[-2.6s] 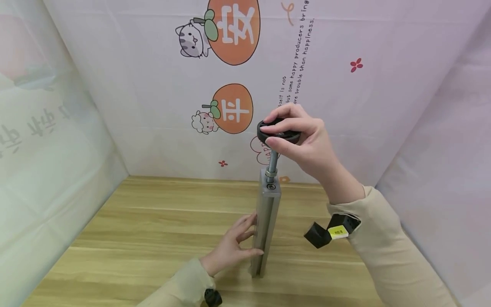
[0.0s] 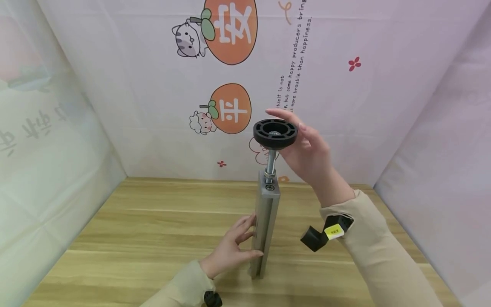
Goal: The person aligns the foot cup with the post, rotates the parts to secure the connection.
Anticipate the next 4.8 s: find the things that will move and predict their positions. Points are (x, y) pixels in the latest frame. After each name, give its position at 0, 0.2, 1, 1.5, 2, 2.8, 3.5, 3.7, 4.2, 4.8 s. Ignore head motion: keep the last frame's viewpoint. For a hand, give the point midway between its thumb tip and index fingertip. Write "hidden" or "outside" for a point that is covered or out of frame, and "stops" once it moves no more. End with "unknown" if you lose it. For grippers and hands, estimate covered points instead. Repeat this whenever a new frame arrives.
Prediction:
right hand: (284, 120) (280, 124) (286, 125) (288, 128) (283, 132) (275, 134) (279, 126) (282, 125) (288, 117) (290, 123)

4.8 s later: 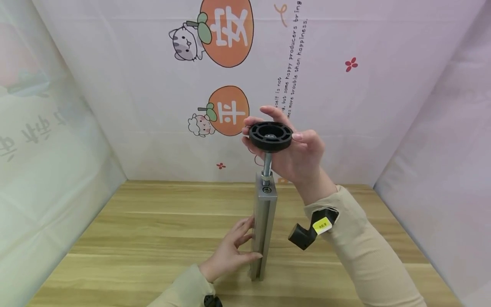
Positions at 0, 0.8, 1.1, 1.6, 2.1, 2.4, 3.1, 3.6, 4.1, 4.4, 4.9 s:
right hand: (283, 125) (273, 130) (270, 138) (265, 138) (262, 138) (260, 137) (280, 119) (277, 120) (284, 123) (281, 125) (275, 133)

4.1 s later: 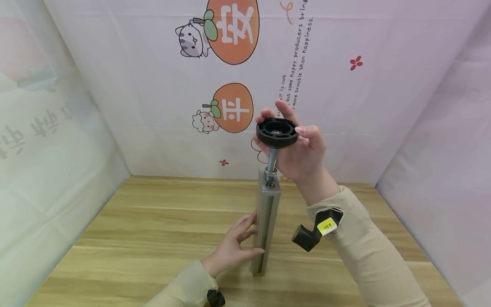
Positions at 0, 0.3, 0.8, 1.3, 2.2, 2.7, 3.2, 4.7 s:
right hand: (291, 119) (289, 121) (282, 129) (272, 138) (259, 136) (263, 132) (280, 114) (283, 130)

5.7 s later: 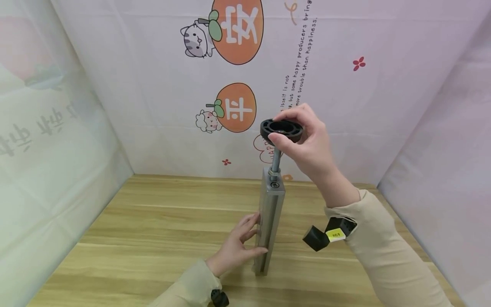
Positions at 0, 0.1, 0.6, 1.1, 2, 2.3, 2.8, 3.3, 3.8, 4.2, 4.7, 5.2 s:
right hand: (277, 131) (277, 130) (277, 127) (293, 121) (291, 116) (296, 116) (296, 121) (290, 129) (278, 134) (276, 131) (277, 126) (292, 115)

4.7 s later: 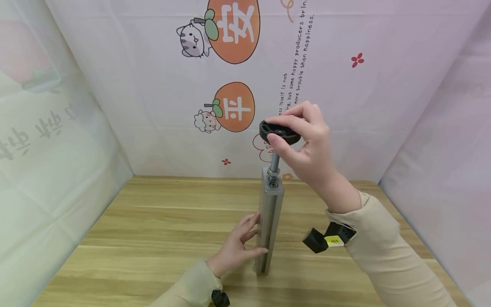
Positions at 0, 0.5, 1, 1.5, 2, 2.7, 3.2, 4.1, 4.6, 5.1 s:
right hand: (274, 126) (289, 114) (289, 117) (291, 120) (286, 120) (272, 133) (277, 131) (269, 135) (284, 113) (284, 119)

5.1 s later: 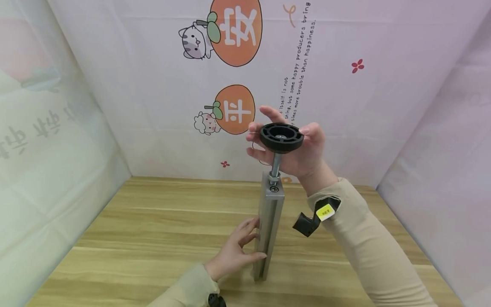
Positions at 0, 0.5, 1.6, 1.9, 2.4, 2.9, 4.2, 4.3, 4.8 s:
right hand: (287, 122) (296, 129) (279, 137) (277, 135) (271, 135) (277, 132) (292, 130) (292, 130) (297, 129)

